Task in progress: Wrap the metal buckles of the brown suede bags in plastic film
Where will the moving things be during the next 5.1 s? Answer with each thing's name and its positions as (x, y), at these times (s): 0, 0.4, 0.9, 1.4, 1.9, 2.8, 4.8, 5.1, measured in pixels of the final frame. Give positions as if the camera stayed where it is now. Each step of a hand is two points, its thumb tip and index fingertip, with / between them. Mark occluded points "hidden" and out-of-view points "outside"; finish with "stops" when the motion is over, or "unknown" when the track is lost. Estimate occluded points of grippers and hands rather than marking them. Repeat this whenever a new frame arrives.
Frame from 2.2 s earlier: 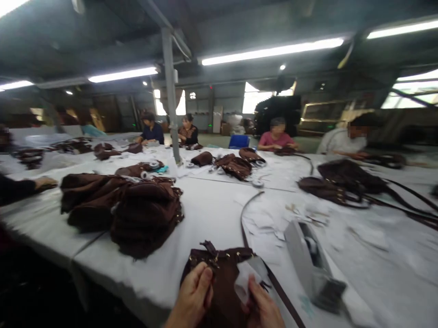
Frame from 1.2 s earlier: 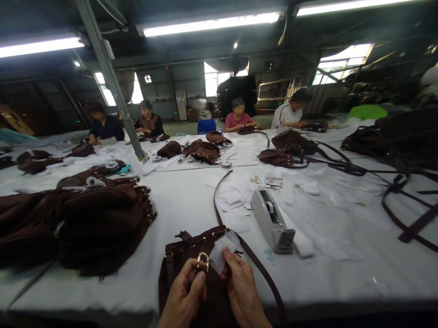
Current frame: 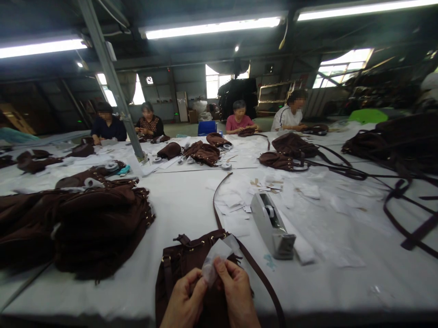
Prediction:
brown suede fringed bag with buckle strap: (204, 278) (204, 278) (207, 283) (209, 250) (188, 268) (187, 266) (189, 262) (184, 279)
translucent plastic film sleeve: (216, 260) (217, 258) (218, 252) (218, 194) (209, 214) (203, 207) (201, 217) (203, 216)
left hand: (210, 275)/(210, 287) (205, 273)/(207, 277) (202, 265)/(200, 235) (212, 203)/(219, 197) (202, 223)/(208, 232) (189, 230)/(193, 240) unknown
right hand: (217, 256)/(216, 274) (215, 260)/(212, 274) (222, 245)/(222, 265) (220, 193)/(218, 214) (210, 211)/(211, 227) (195, 223)/(196, 231) (201, 237)/(198, 247) (197, 237)/(194, 240)

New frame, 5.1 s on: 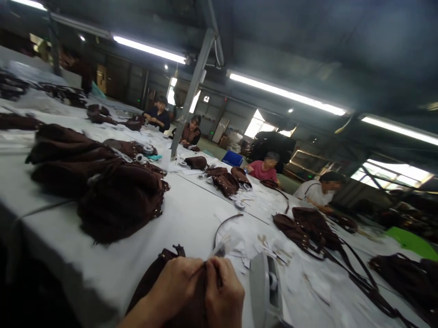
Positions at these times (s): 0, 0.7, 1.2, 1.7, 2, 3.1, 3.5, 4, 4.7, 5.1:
brown suede fringed bag with buckle strap: (181, 299) (178, 296) (183, 295) (182, 293) (176, 294) (175, 280) (174, 278) (169, 279) stops
translucent plastic film sleeve: (222, 248) (211, 239) (220, 238) (211, 254) (202, 235) (206, 234) (201, 223) (184, 235) stops
left hand: (201, 266)/(201, 281) (197, 260)/(196, 273) (197, 263)/(202, 245) (191, 261)/(194, 266) (186, 250)/(190, 246) (184, 246)/(187, 243) (176, 243)/(174, 255) (164, 255)/(165, 239) (159, 252)/(163, 240) (161, 250)/(166, 247)
right hand: (210, 265)/(205, 266) (204, 268)/(199, 267) (205, 268)/(200, 268) (201, 263)/(197, 264) (192, 262)/(187, 265) (194, 235)/(190, 239) (185, 230)/(186, 233) (174, 236)/(174, 242) (169, 243)/(167, 246) (170, 244)/(169, 248)

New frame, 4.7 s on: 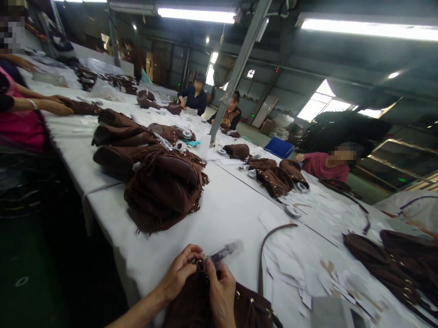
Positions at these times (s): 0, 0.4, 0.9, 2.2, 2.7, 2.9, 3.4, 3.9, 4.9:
brown suede fringed bag with buckle strap: (202, 305) (203, 305) (201, 299) (221, 310) (229, 317) (220, 315) outside outside outside
translucent plastic film sleeve: (224, 253) (224, 254) (224, 252) (222, 254) (221, 257) (227, 275) (245, 282) (243, 285) outside
left hand: (195, 266)/(201, 251) (198, 263)/(203, 260) (199, 261)/(202, 259) (203, 261)/(206, 256) (205, 265)/(209, 265) (210, 276)/(211, 284) (207, 279)/(209, 285) (205, 277)/(206, 280) (203, 299)/(205, 301)
right hand: (207, 259)/(205, 258) (208, 260)/(206, 260) (207, 260)/(205, 259) (208, 265)/(205, 259) (208, 269)/(207, 256) (245, 257)/(236, 246) (299, 268)/(287, 259) (293, 288)/(276, 267) outside

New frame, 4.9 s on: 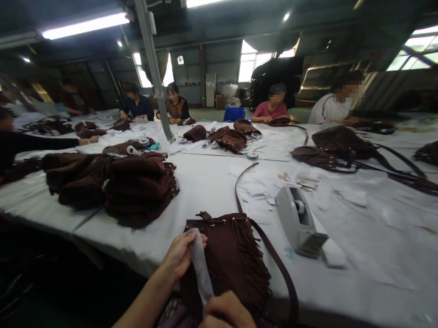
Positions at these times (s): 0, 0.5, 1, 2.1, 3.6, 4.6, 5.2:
brown suede fringed bag with buckle strap: (224, 269) (226, 257) hidden (220, 241) (222, 218) (216, 210) (213, 209)
translucent plastic film sleeve: (201, 269) (201, 275) hidden (222, 180) (227, 183) (220, 181) (229, 182)
left hand: (196, 231)/(198, 231) (197, 239)/(194, 231) (188, 221)/(187, 220) (203, 209)/(202, 207) (226, 183)/(226, 192) (217, 178)/(215, 186) (224, 180)/(226, 186)

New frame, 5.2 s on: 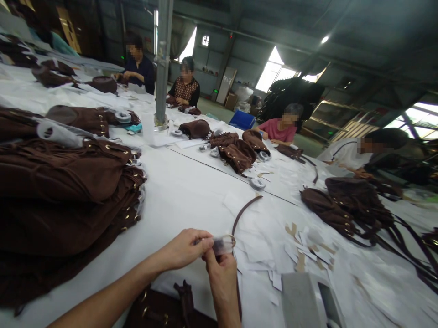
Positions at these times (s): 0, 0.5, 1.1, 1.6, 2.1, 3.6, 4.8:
brown suede fringed bag with buckle strap: (174, 313) (167, 319) (169, 324) (165, 324) (164, 324) (167, 313) (167, 311)
translucent plastic film sleeve: (220, 244) (201, 271) (208, 270) (218, 262) (217, 257) (207, 238) (207, 246)
left hand: (213, 241)/(213, 250) (210, 259)/(209, 272) (181, 287)/(194, 284) (217, 290)/(213, 265) (217, 271)/(209, 276) (210, 244)/(206, 242) (211, 238)/(206, 249)
right hand: (207, 240)/(203, 254) (215, 251)/(205, 251) (260, 243)/(250, 261) (244, 242)/(235, 259) (240, 240)/(224, 245) (215, 241)/(212, 248) (219, 240)/(214, 240)

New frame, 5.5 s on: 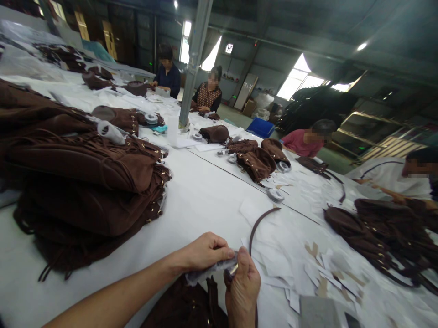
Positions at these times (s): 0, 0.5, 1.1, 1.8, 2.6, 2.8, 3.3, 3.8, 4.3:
brown suede fringed bag with buckle strap: (186, 308) (187, 305) outside hidden hidden hidden hidden outside outside
translucent plastic film sleeve: (218, 266) (213, 271) (220, 271) outside hidden outside outside outside outside
left hand: (234, 252)/(222, 261) (234, 258)/(229, 265) (232, 272)/(223, 278) unknown
right hand: (242, 248)/(236, 261) (245, 251)/(235, 259) (250, 255)/(234, 259) outside unknown

